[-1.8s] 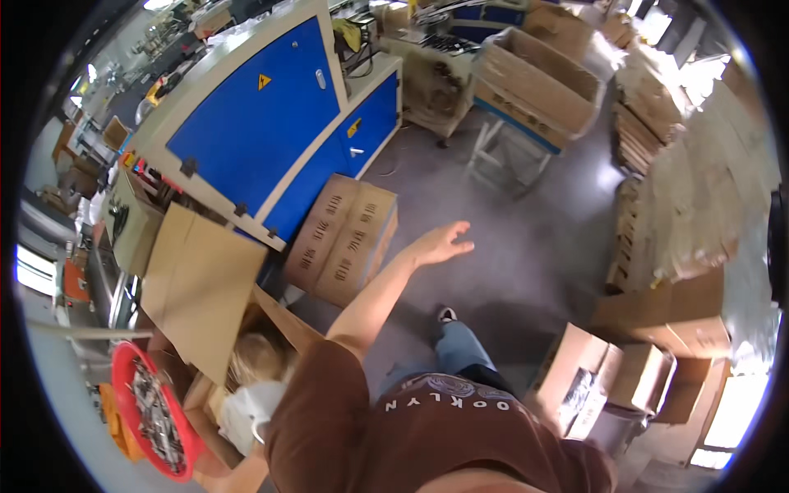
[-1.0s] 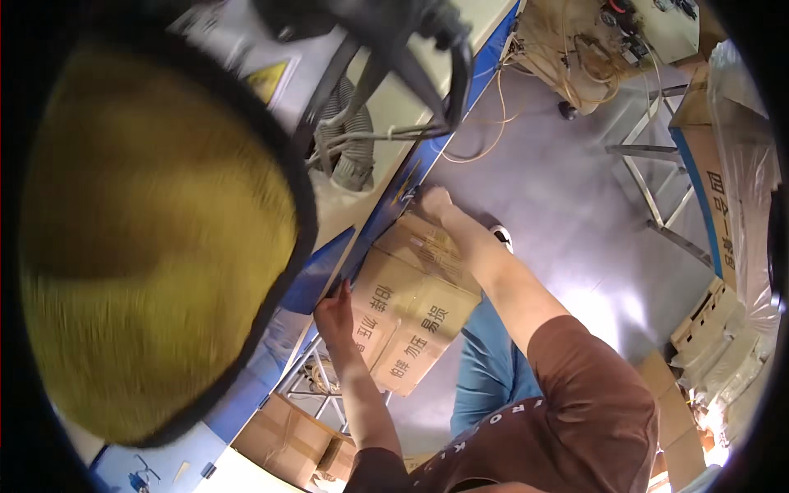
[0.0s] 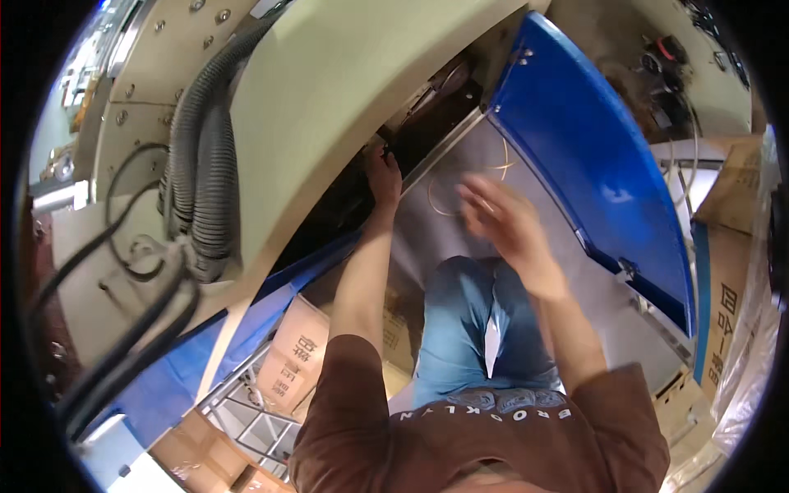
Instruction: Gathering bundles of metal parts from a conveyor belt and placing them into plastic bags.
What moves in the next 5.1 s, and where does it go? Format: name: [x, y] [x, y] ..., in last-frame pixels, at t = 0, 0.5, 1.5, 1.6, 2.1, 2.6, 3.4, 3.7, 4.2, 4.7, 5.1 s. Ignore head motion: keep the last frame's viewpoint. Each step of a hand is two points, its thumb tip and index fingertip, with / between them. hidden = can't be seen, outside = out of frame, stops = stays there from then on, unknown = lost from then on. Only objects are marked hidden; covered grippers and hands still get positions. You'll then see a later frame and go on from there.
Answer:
stack of black plastic spoons: hidden hidden hidden hidden hidden hidden hidden hidden hidden [721, 382] [736, 364]
left hand: [387, 152]/[383, 145] [391, 138]/[392, 143] [397, 132]/[406, 141] [380, 135]/[382, 142] [397, 138]/[408, 143] [412, 169]/[420, 178] [613, 459]/[598, 462] unknown
right hand: [491, 188]/[473, 182] [401, 116]/[408, 129] [413, 117]/[418, 123] [396, 120]/[402, 126] [407, 118]/[412, 122] [409, 142]/[425, 133] unknown

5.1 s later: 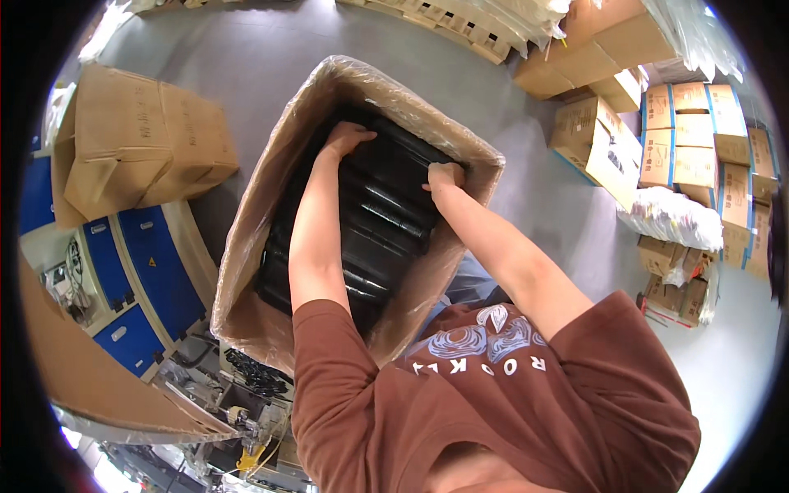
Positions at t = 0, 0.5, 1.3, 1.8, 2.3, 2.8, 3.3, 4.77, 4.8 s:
stack of black plastic spoons: [397, 158] [394, 165] [360, 179] [259, 413] [178, 411] [171, 406] [192, 419] hidden hidden
left hand: [375, 138]/[366, 133] [377, 152]/[383, 147] [338, 186]/[339, 173] [294, 408]/[255, 379] [181, 413]/[168, 397] [190, 407]/[180, 397] [244, 402]/[209, 409] [400, 184]/[380, 173] [400, 185]/[380, 174]
right hand: [430, 168]/[446, 171] [427, 169]/[460, 173] [380, 170]/[401, 140] [263, 363]/[184, 358] [151, 377]/[103, 358] [173, 388]/[123, 383] [151, 399]/[133, 383] [372, 164]/[315, 158] [374, 163]/[317, 158]

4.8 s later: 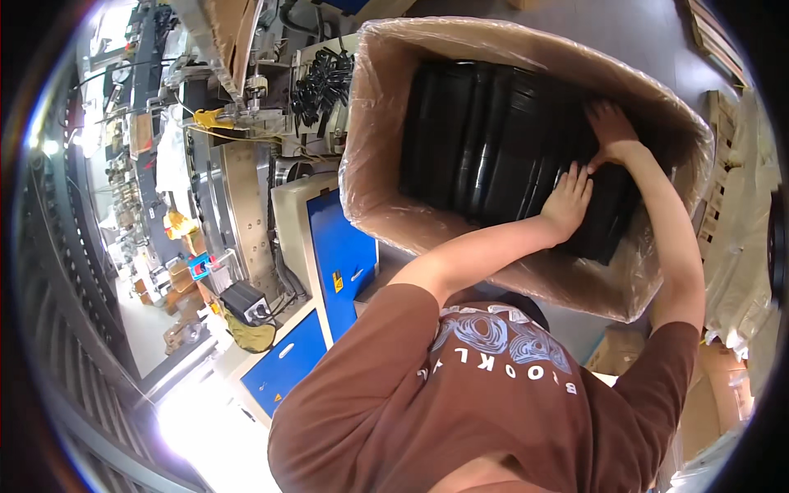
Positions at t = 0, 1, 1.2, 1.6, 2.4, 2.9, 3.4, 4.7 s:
stack of black plastic spoons: [600, 203] [600, 203] [599, 202] [596, 190] [368, 196] [200, 99] outside outside
left hand: [580, 204]/[586, 180] [575, 204]/[590, 181] [577, 204]/[589, 183] [573, 203]/[584, 182] [352, 180]/[396, 159] [185, 106]/[197, 83] outside [445, 161]/[475, 115]
right hand: [596, 172]/[588, 107] [587, 163]/[589, 110] [589, 164]/[587, 120] [590, 159]/[590, 119] [367, 126]/[320, 149] [171, 4]/outside unknown

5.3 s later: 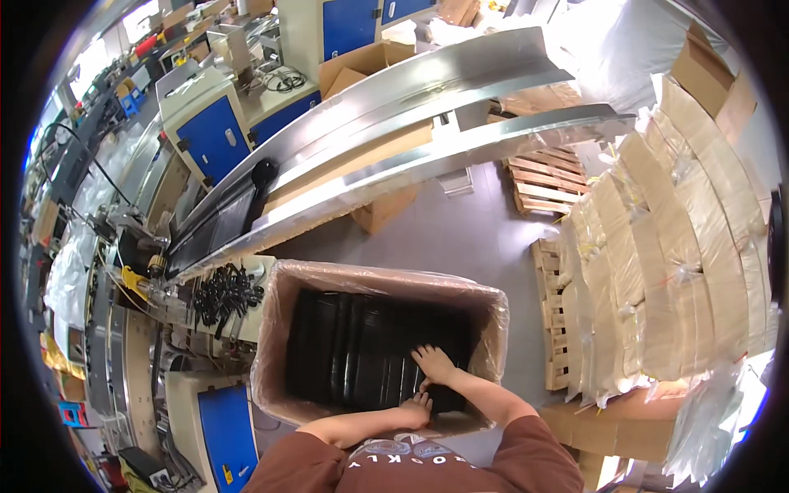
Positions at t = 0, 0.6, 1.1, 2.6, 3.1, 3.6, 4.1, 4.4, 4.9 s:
stack of black plastic spoons: [441, 386] [439, 388] [420, 379] hidden hidden hidden hidden hidden hidden
small stack of black plastic spoons: hidden hidden hidden hidden [422, 398] [405, 393] [367, 382] [354, 385] [353, 380]
left hand: [427, 418]/[427, 403] [428, 417]/[428, 410] [402, 373]/[419, 357] [243, 268]/[236, 247] [299, 379]/[308, 372] [392, 403]/[390, 393] [379, 379]/[387, 381] [366, 379]/[374, 380] [363, 374]/[370, 375]
right hand: [425, 389]/[414, 352] [423, 386]/[417, 355] [446, 339]/[394, 348] [410, 207]/[436, 174] [427, 412]/[418, 385] [402, 387]/[404, 373] [444, 329]/[447, 318] [457, 322]/[453, 315] [457, 324]/[453, 318]

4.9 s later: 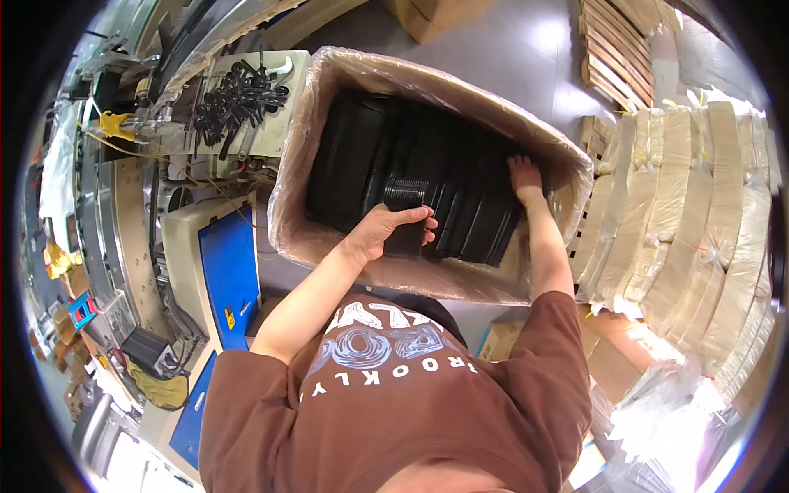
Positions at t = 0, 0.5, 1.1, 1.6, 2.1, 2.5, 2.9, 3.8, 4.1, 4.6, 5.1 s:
small stack of black plastic spoons: [406, 216] [424, 201] [417, 192] [382, 166] hidden hidden hidden hidden hidden hidden hidden
thin stack of black plastic spoons: hidden [486, 195] [455, 194] [431, 167] hidden hidden hidden hidden hidden hidden hidden
stack of black plastic spoons: hidden hidden hidden hidden hidden hidden hidden [453, 194] [453, 194] [455, 191] [466, 248]
left hand: [423, 210]/[428, 211] [443, 192]/[449, 196] [439, 203]/[448, 193] [409, 188]/[414, 161] unknown
right hand: [514, 169]/[510, 160] [489, 193]/[484, 181] [458, 198]/[468, 180] [428, 173]/[439, 153] unknown

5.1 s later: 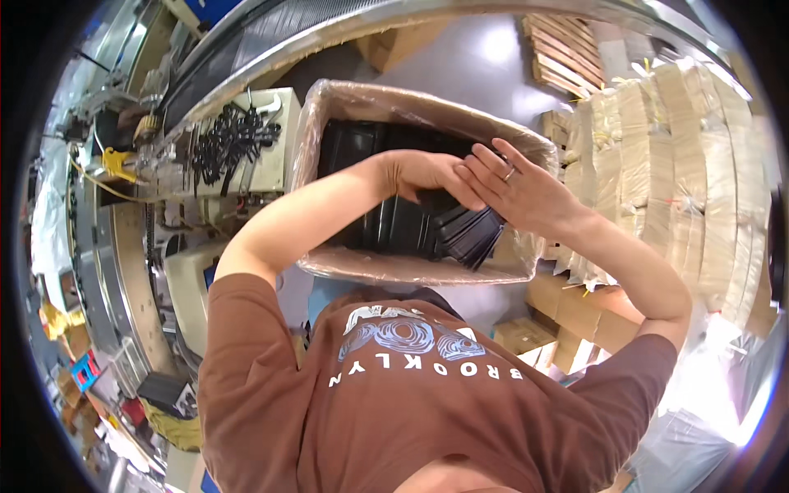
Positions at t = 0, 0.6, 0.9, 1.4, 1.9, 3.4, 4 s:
stack of black plastic spoons: [466, 224] outside outside outside outside outside outside
left hand: [473, 212]/[488, 204] outside outside outside outside [544, 29]/outside [561, 48]/outside
right hand: [500, 199]/[466, 169] outside outside outside outside outside outside

